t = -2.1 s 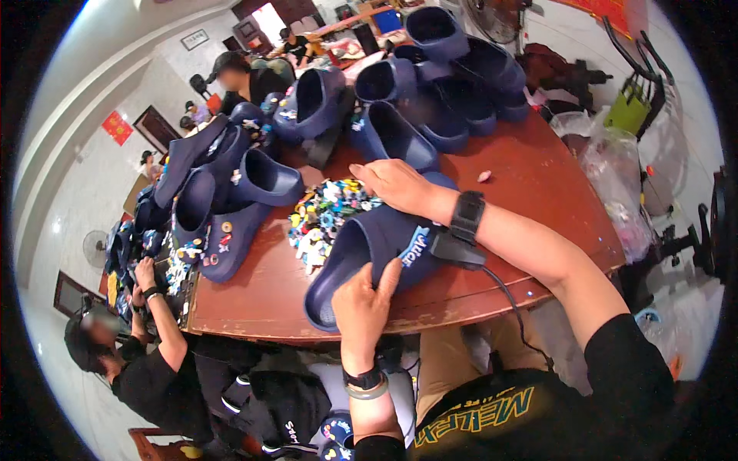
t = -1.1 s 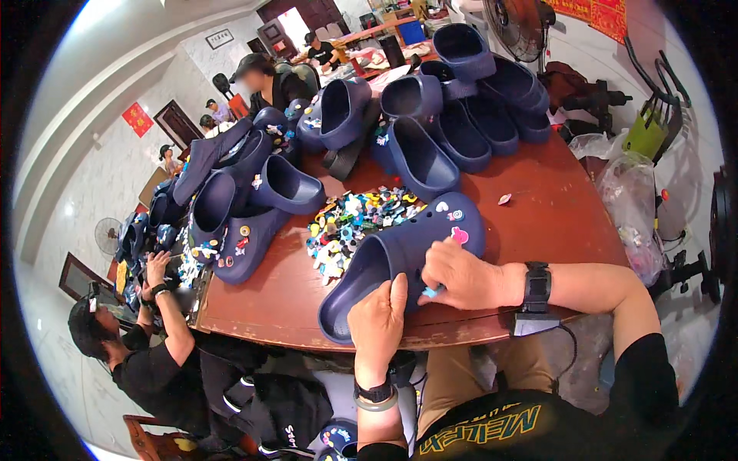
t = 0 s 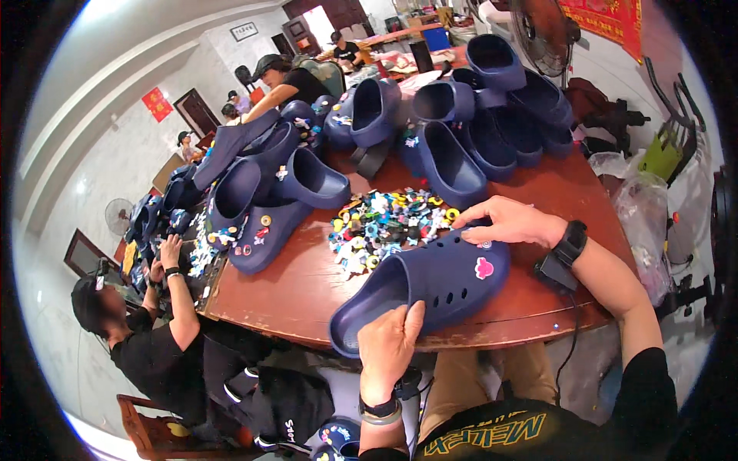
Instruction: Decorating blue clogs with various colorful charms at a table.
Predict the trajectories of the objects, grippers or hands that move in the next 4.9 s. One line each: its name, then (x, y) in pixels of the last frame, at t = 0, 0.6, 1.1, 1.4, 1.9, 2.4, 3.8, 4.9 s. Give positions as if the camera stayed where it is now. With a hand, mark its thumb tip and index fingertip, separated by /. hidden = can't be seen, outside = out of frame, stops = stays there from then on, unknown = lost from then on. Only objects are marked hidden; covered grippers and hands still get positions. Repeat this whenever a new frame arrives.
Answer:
navy clog with banner charm: (417, 288) (424, 286) (428, 294) (426, 289) (427, 290) (422, 293) (425, 284) (442, 300)
pink charm: (484, 269) (493, 274) (497, 274) (494, 270) (493, 273) (491, 269) hidden (473, 228)
round white, green and red charm: (485, 243) (491, 250) (485, 251) (484, 241) (481, 223) hidden hidden hidden
left hand: (421, 305)/(407, 326) (413, 310)/(401, 329) (410, 311)/(393, 336) (411, 306)/(398, 329) (414, 305)/(403, 330) (415, 305)/(401, 329) (432, 315)/(402, 331) (430, 340)/(405, 344)
right hand: (464, 236)/(454, 227) (458, 217)/(453, 225) (484, 268)/(456, 242) (469, 232)/(459, 223) (471, 234)/(459, 225) (478, 294)/(454, 238) (479, 200)/(477, 206) (484, 229)/(477, 217)

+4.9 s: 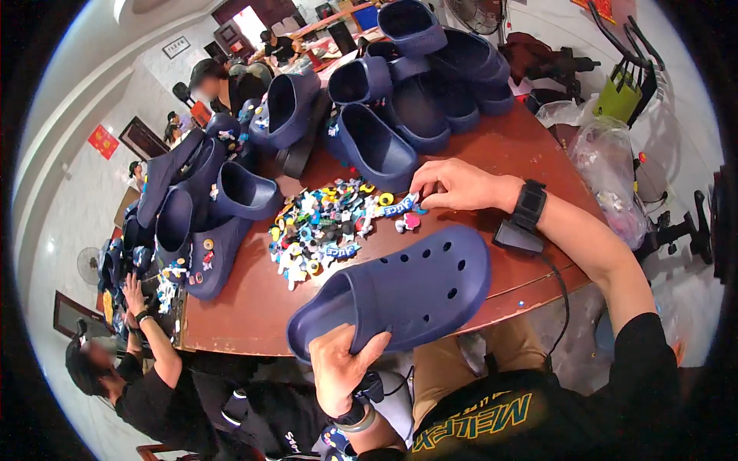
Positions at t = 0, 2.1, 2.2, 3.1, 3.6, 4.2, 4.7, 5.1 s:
navy clog with banner charm: (390, 293) (366, 281) (366, 280) (382, 304) (381, 307) (384, 312) (376, 316) (378, 314)
blue Alice banner charm: (399, 207) (390, 301) (389, 298) (412, 331) (412, 333) (407, 338) (411, 338) (409, 332)
white long-eared character charm: hidden hidden hidden hidden (370, 207) (399, 269) (390, 270) (392, 267)
left hand: (385, 337)/(361, 345) (387, 312)/(368, 317) (386, 310)/(368, 314) (395, 341)/(373, 344) stops
right hand: (425, 207)/(416, 195) (433, 312)/(403, 295) (432, 310)/(402, 292) (389, 211)/(376, 210) (385, 211)/(376, 208) (420, 270)/(402, 266) (403, 291)/(412, 272) (422, 277)/(404, 267)

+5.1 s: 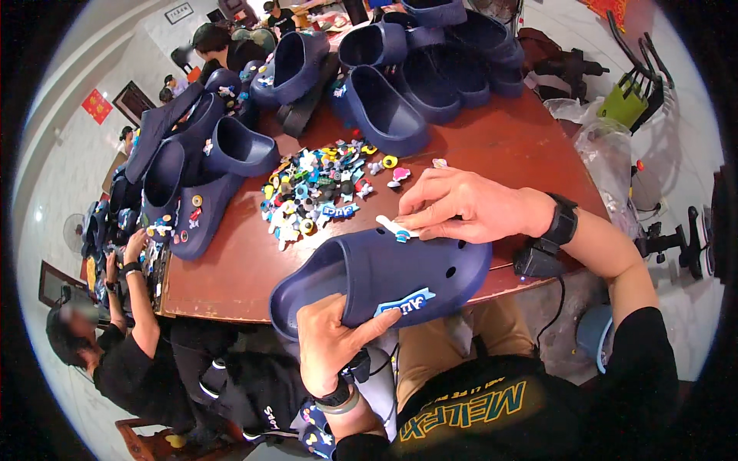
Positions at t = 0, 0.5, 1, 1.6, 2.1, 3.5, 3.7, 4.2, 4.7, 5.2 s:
blue Alice banner charm: (406, 303) (405, 305) (402, 304) (410, 305) (418, 299) (402, 305) (405, 303) (412, 305) (412, 303) (420, 307)
pink charm: (400, 174) (399, 177) (438, 204) (444, 221) (448, 219) (444, 219) (448, 218) stops
white long-eared character charm: (397, 229) (402, 230) (399, 227) (407, 228) (412, 224) (399, 227) (403, 225) (409, 226) (408, 226) (415, 229)
left hand: (394, 314)/(371, 308) (394, 315)/(366, 312) (390, 314)/(368, 308) (399, 316)/(376, 309) (405, 310)/(370, 317) (390, 315)/(371, 306) (393, 314)/(372, 306) (399, 313)/(378, 306) (400, 313)/(372, 309) (404, 320)/(367, 327)
right hand: (427, 243)/(409, 231) (410, 186)/(399, 181) (452, 210)/(449, 205) (480, 242)/(479, 231) (370, 180)/(363, 184) (466, 242)/(461, 233) (463, 240)/(446, 201) (461, 246)/(444, 214) (443, 216)/(437, 200) (359, 179)/(345, 179)

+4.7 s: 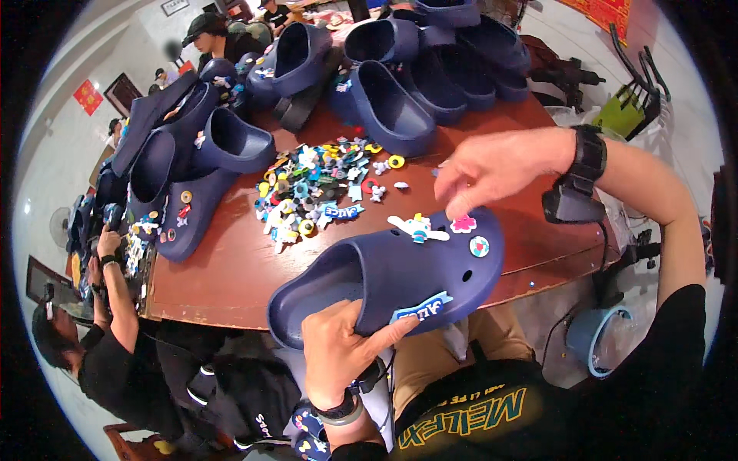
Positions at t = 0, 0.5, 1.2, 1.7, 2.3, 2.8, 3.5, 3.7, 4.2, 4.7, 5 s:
navy clog with banner charm: (384, 279) (385, 282) (388, 285) (391, 276) (366, 278) (374, 341) (310, 384) (335, 387) stops
blue Alice banner charm: (422, 310) (433, 314) (418, 310) (411, 310) (444, 279) (444, 342) (295, 373) (318, 380) (315, 369) stops
pink charm: (462, 222) (467, 225) (461, 223) (457, 222) (425, 222) (458, 274) (264, 372) (301, 397) (296, 391) stops
white long-eared character charm: (419, 229) (425, 232) (414, 228) (411, 229) (404, 215) (415, 277) (278, 388) (289, 391) (312, 397) stops
round white, green and red charm: (479, 245) (484, 249) (478, 249) (473, 245) (477, 270) (480, 299) (264, 364) (296, 390) (294, 382) stops
small pale gray charm: hidden hidden (457, 235) (460, 278) (468, 301) (476, 324) (274, 363) (301, 382) (300, 374) stops
left hand: (411, 321)/(378, 317) (414, 327)/(373, 335) (405, 323)/(380, 318) (403, 321)/(378, 313) (432, 297)/(388, 298) (431, 374)/(404, 361) (304, 385)/(311, 372) (319, 381)/(327, 368) (317, 366)/(331, 364) (322, 376)/(332, 371) (320, 376)/(328, 370)
right hand: (456, 220)/(447, 203) (362, 177)/(346, 178) (470, 249)/(445, 232) (486, 301)/(475, 281) (512, 259)/(491, 252) (507, 150)/(484, 146) (487, 232)/(479, 225) (484, 232)/(480, 227) (484, 240)/(483, 236) stops

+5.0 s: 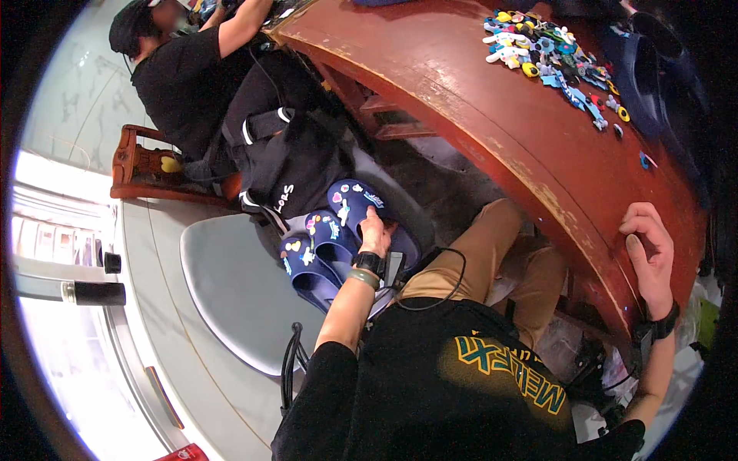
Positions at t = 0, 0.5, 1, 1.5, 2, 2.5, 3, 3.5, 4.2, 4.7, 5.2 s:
navy clog with banner charm: (368, 219) (380, 224) (390, 222) stops
navy clog with top-hat character charm: hidden hidden hidden hidden hidden (693, 115) (582, 194) (582, 153) (588, 162) stops
left hand: (369, 204)/(378, 206) (394, 221)/(396, 209) (487, 148)/(491, 151) (560, 149)/(561, 152) (571, 153)/(569, 158) (601, 201)/(604, 138) (530, 167)/(536, 154) (577, 194)/(559, 170) (577, 204)/(546, 186) (578, 203)/(548, 185) (574, 198)/(545, 180)
right hand: (626, 239)/(627, 234) (605, 241)/(605, 235) (603, 236)/(602, 232) (705, 144)/(698, 137) unknown

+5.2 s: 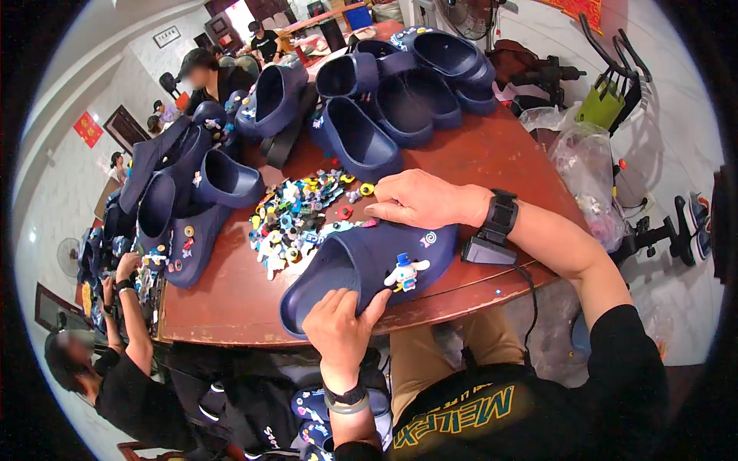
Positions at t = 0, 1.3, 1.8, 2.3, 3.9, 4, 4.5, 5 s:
navy clog with top-hat character charm: (367, 271) (376, 277) (373, 275) (374, 272) (341, 280) (333, 287) (326, 293) (336, 291)
left hand: (386, 293)/(354, 313) (395, 303)/(357, 323) (396, 301)/(358, 321) (395, 303)/(354, 323) (398, 272)/(377, 304) (398, 271)/(378, 303) (406, 270)/(386, 302) (397, 276)/(375, 307)
right hand: (372, 215)/(390, 210) (370, 238)/(380, 227) (373, 232)/(380, 225) (370, 222)/(381, 225) (397, 176)/(412, 171) (383, 177)/(392, 166) (324, 226)/(352, 220) (323, 215)/(328, 214)

